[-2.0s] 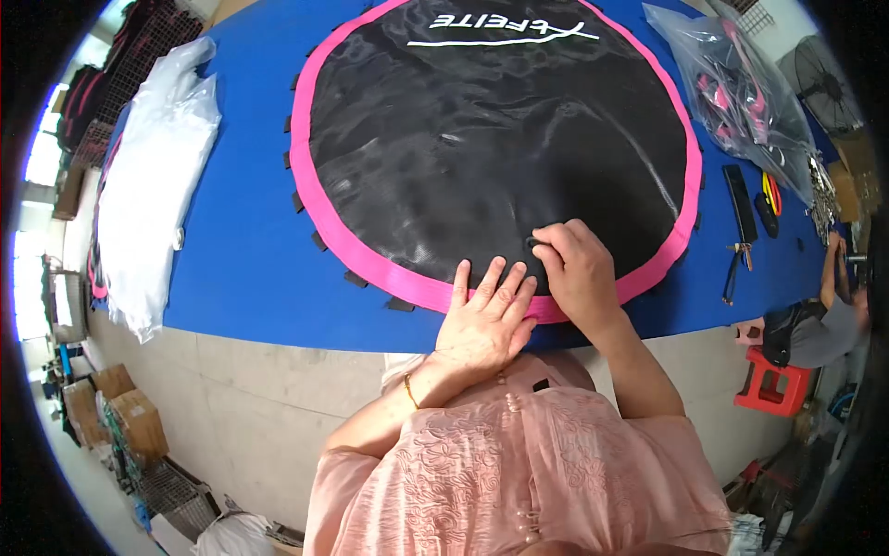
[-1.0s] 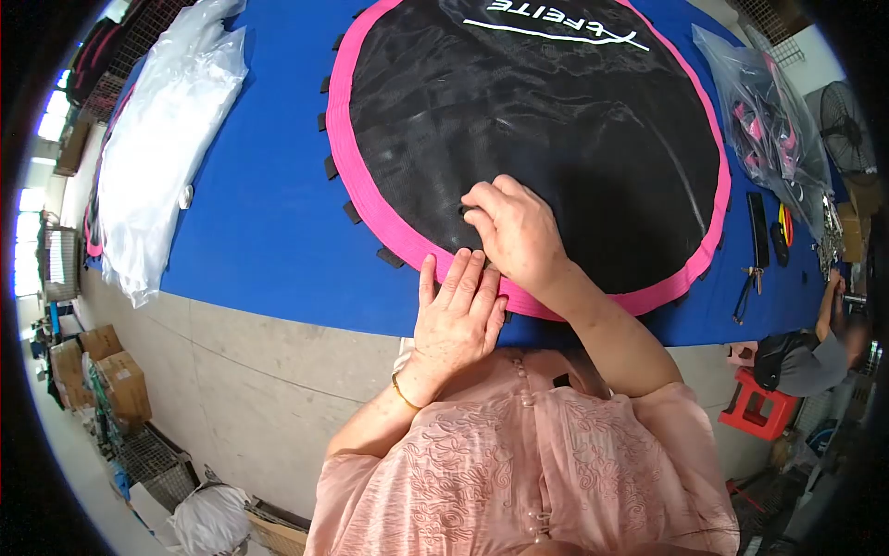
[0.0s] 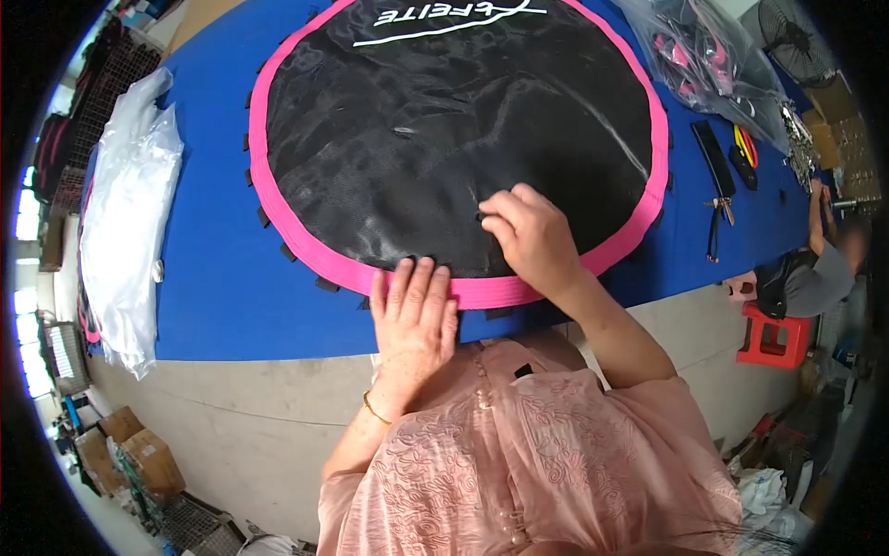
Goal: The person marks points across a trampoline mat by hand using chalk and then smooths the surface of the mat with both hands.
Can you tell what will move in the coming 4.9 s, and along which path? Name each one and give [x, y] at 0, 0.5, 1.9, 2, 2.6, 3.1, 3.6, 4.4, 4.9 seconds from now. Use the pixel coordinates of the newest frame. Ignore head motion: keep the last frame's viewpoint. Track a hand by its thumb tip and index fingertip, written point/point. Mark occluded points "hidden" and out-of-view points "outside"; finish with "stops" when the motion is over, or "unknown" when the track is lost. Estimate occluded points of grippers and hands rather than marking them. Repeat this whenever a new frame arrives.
small black chalk piece: [481, 217] [485, 235] [477, 202] [478, 208] [480, 261] [490, 258] [523, 247] [469, 149] [448, 106]
left hand: [451, 301]/[441, 268] [488, 308]/[483, 275] stops
right hand: [490, 219]/[490, 212] [495, 235]/[495, 229] [486, 203]/[487, 197] [487, 208]/[488, 202] [490, 262]/[489, 255] [500, 258]/[501, 251] [531, 249]/[533, 241] [475, 150]/[477, 142] [452, 110]/[456, 101]

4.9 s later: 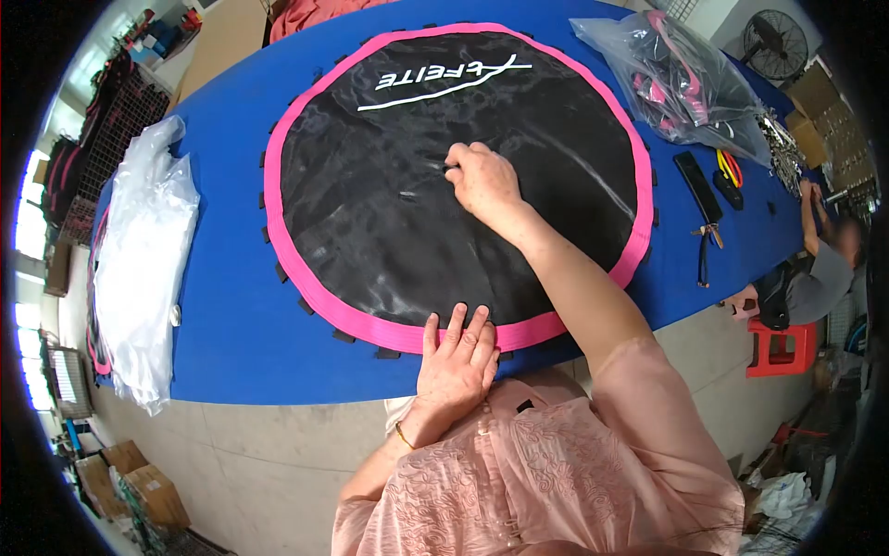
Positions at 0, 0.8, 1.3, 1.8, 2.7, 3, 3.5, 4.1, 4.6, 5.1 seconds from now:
small black chalk piece: [447, 168] [465, 218] [477, 267] [486, 283] [487, 298] [484, 292] [481, 292] [522, 264] [489, 315] [498, 314]
right hand: [451, 172]/[453, 163] [474, 221]/[474, 210] [485, 266]/[487, 259] [492, 282]/[492, 274] [498, 294]/[496, 288] [493, 288]/[493, 284] [490, 292]/[490, 284] [527, 266]/[530, 260] [497, 315]/[498, 307] [507, 318]/[505, 307]

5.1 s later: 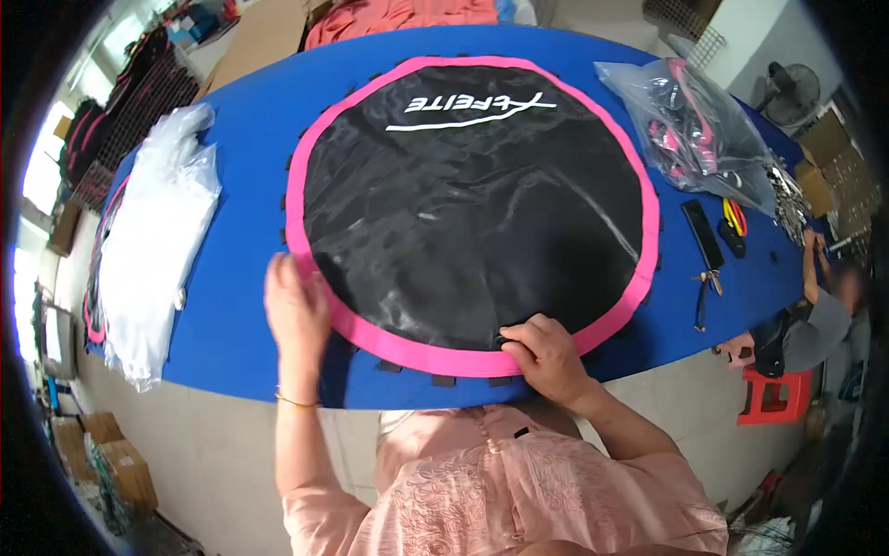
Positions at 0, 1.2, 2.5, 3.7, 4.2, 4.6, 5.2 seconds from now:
round black trampoline mat with pink border: [476, 197] [467, 198] [453, 190] stops
small black chalk piece: [501, 339] [503, 335] [411, 256] [416, 265] [403, 284] [433, 270] [470, 276]
left hand: [310, 274]/[291, 253] [287, 249]/[280, 264] [430, 347]/[403, 318] unknown
right hand: [509, 344]/[508, 334] [508, 342]/[508, 330] [418, 259]/[414, 248] [423, 266]/[422, 257] [411, 286]/[409, 278] [440, 266]/[440, 256] [478, 275]/[475, 267]

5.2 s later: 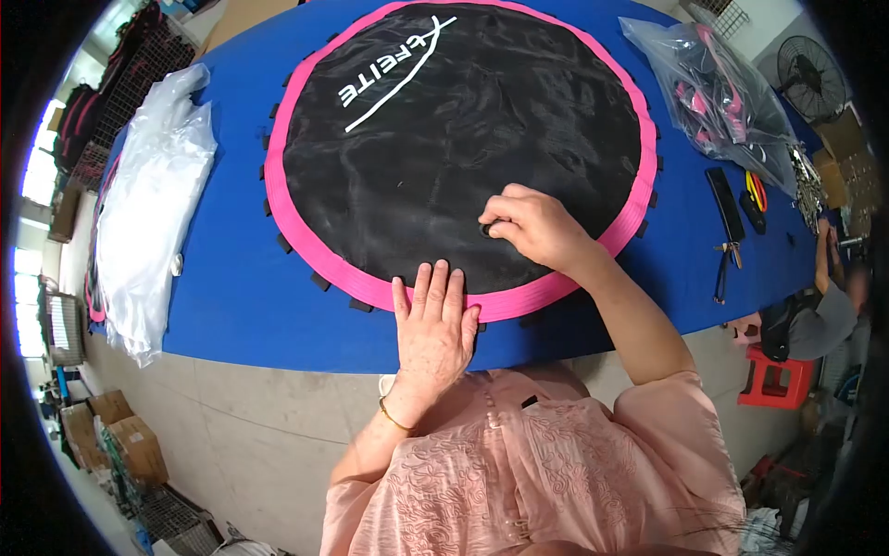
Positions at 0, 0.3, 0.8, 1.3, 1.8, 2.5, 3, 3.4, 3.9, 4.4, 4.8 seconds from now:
small black chalk piece: [486, 228] [473, 222] [472, 218] [522, 243] [522, 240] [506, 229] [500, 237] [540, 246] [465, 171] [370, 179] [313, 202]
right hand: [495, 228]/[491, 219] [482, 220]/[480, 210] [478, 219]/[477, 209] [529, 244]/[528, 236] [529, 242]/[528, 233] [514, 230]/[513, 221] [509, 239]/[507, 229] [547, 248]/[546, 239] [471, 172]/[471, 162] [377, 179]/[374, 167] [319, 201]/[315, 192]

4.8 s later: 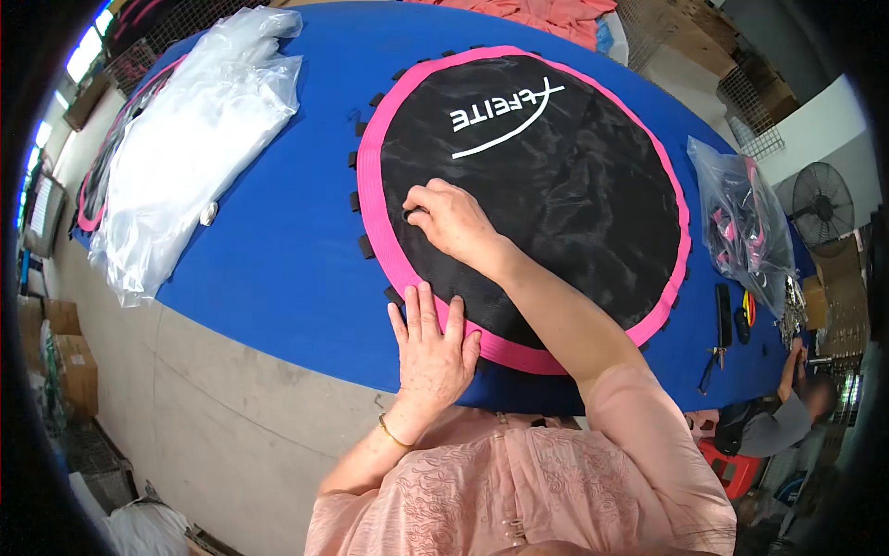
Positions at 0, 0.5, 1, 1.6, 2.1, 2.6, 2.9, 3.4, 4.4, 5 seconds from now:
small black chalk piece: [407, 214] [406, 225] [501, 172] [544, 189] [566, 155] [548, 181] [536, 205] [518, 246] [585, 199] [547, 201]
right hand: [413, 215]/[413, 205] [411, 228]/[413, 220] [503, 175]/[508, 166] [547, 191]/[552, 182] [569, 157]/[573, 151] [553, 185]/[556, 177] [542, 208]/[541, 202] [522, 249]/[523, 239] [587, 201]/[592, 195] [550, 205]/[553, 198]

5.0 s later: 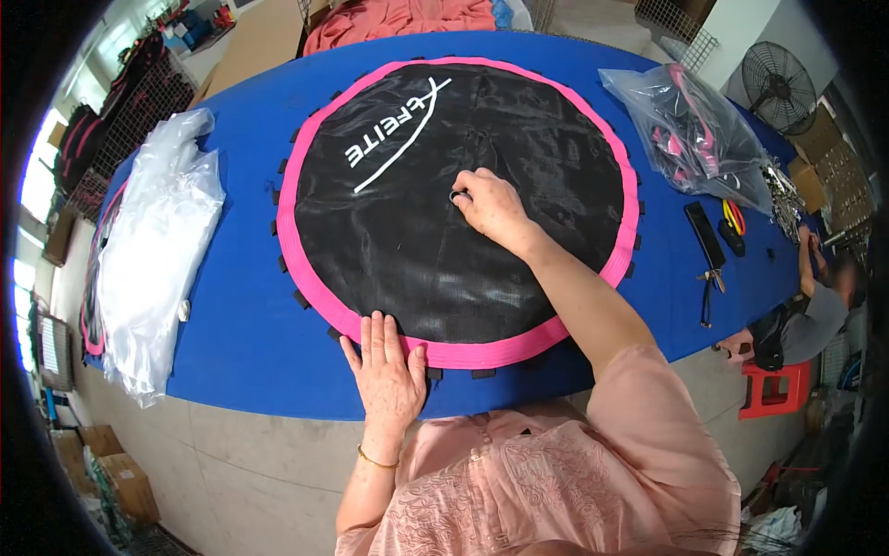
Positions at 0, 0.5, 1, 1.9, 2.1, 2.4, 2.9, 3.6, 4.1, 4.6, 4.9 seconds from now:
small black chalk piece: [454, 196] [508, 164] [498, 141] [455, 186] [446, 213] [472, 215] [499, 170] [492, 154] [513, 172] [491, 168] [464, 206]
right hand: [458, 199]/[460, 190] [510, 169]/[513, 160] [501, 143]/[502, 137] [459, 189]/[457, 183] [452, 217]/[450, 210] [478, 219]/[476, 211] [504, 173]/[501, 166] [495, 156]/[493, 153] [516, 172]/[513, 168] [494, 170]/[493, 165] [471, 209]/[467, 202]

